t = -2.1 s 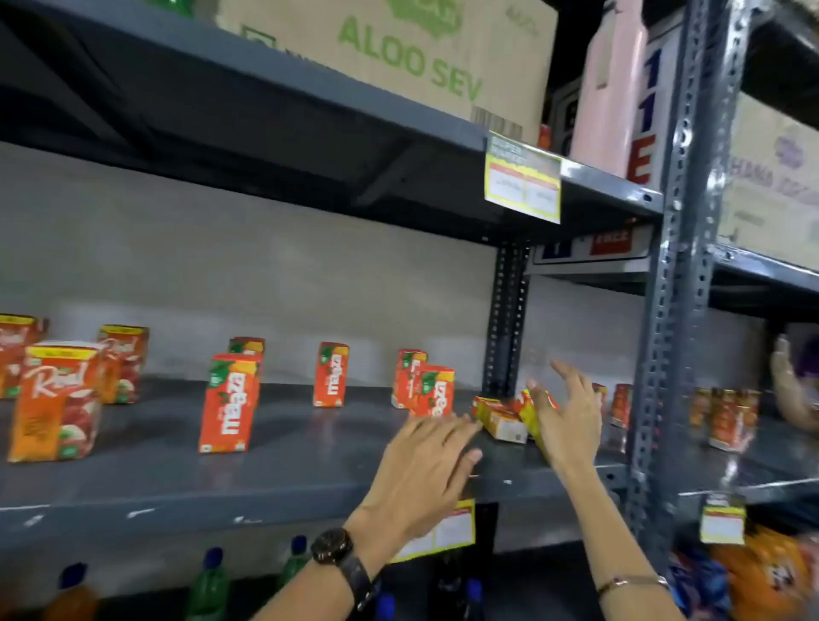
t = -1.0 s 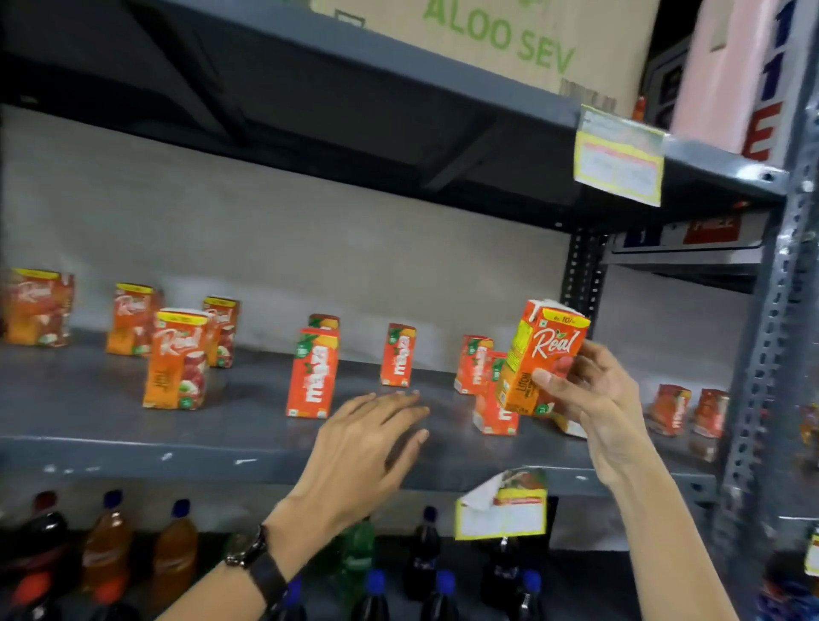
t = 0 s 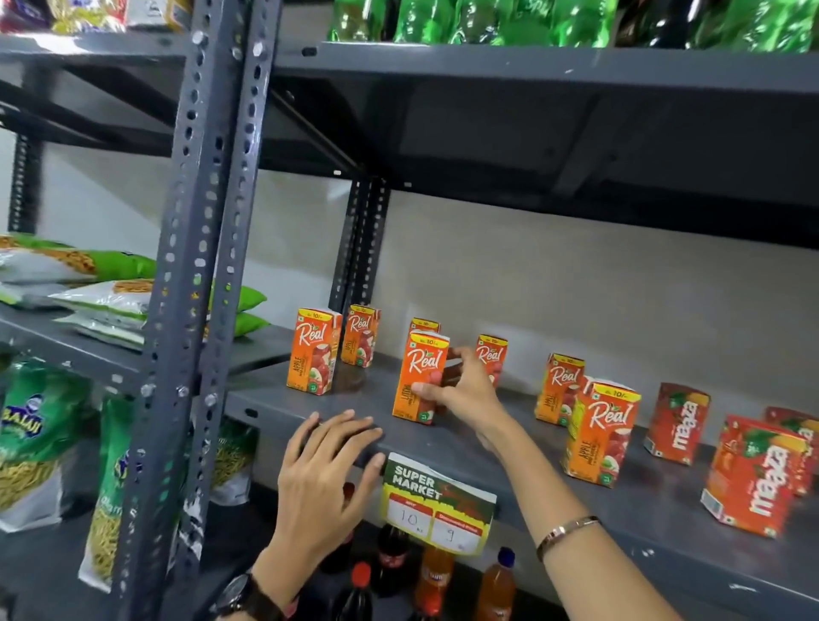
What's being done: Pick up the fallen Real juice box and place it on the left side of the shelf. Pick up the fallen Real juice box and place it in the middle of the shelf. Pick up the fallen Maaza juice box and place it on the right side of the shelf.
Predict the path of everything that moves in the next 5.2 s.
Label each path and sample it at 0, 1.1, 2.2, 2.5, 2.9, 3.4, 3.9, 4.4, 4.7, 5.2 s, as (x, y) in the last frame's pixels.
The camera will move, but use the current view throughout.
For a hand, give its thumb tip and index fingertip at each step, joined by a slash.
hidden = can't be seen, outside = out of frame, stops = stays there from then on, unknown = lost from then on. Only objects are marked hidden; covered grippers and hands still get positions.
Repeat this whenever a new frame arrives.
orange Real juice box: outside outside outside outside outside (567, 346) (483, 396) stops
left hand: (376, 450)/(378, 432) outside outside outside outside (462, 457)/(443, 427) (449, 466)/(437, 443) (538, 461)/(500, 411) outside outside
right hand: (409, 385)/(438, 352) outside outside outside outside (547, 354)/(605, 299) (471, 396)/(483, 345) (595, 347)/(624, 290) outside outside

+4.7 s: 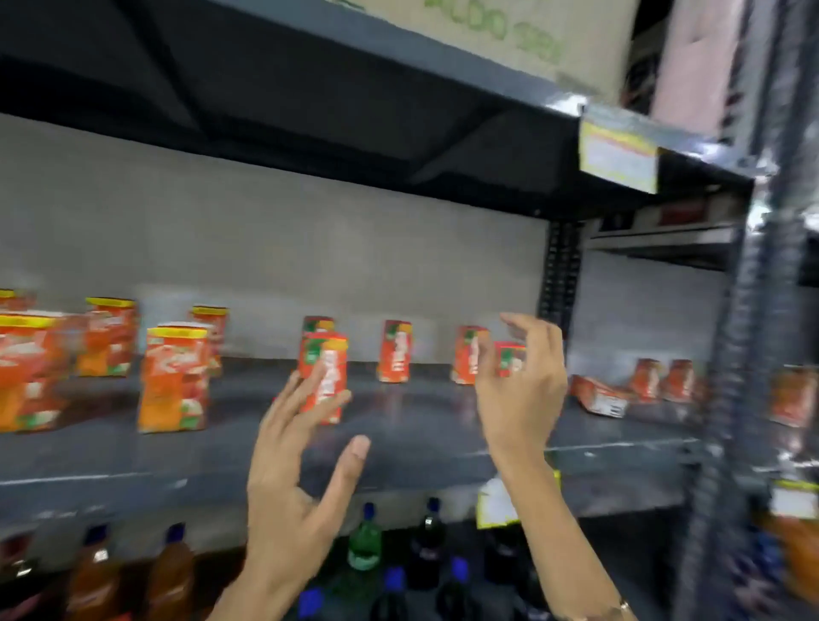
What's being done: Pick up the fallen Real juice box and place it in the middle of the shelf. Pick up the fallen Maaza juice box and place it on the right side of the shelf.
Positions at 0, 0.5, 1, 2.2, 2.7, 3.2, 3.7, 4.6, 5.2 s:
red-orange Maaza juice box: (599, 396) (593, 391) (604, 383) (531, 350) (432, 361) (412, 378) (411, 376) (419, 380) (421, 380)
left hand: (367, 434)/(353, 387) (513, 466)/(500, 430) (511, 464)/(502, 430) (423, 481)/(419, 441) (381, 491)/(382, 456) (377, 500)/(379, 458) (427, 406)/(398, 366) (423, 414)/(405, 370) (373, 414)/(372, 348)
right hand: (485, 334)/(503, 316) (583, 390)/(630, 393) (614, 387)/(628, 385) (489, 373)/(518, 355) (397, 376)/(427, 360) (380, 398)/(409, 370) (423, 399)/(427, 383) (429, 400)/(427, 387) (435, 391)/(447, 368)

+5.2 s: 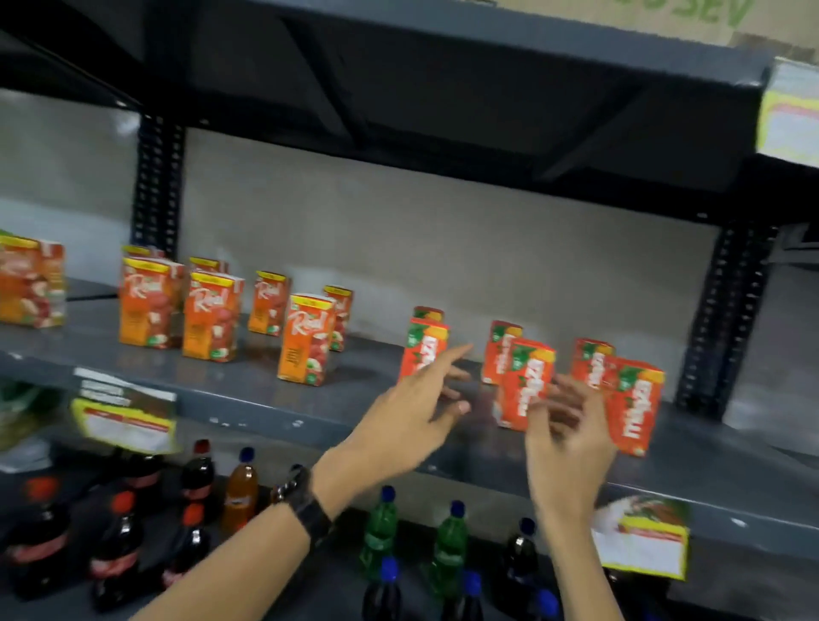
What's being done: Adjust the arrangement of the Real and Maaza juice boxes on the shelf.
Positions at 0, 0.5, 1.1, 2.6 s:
orange Real juice box: (150, 302) (150, 302) (135, 302) (128, 299)
orange Real juice box: (212, 316) (212, 316) (233, 326) (224, 321)
left hand: (465, 405)/(472, 340) (124, 317)/(99, 268) (132, 327)/(150, 289) (116, 304)/(115, 248)
right hand: (535, 396)/(551, 374) (184, 345)/(217, 314) (219, 344)/(240, 324) (209, 339)/(254, 314)

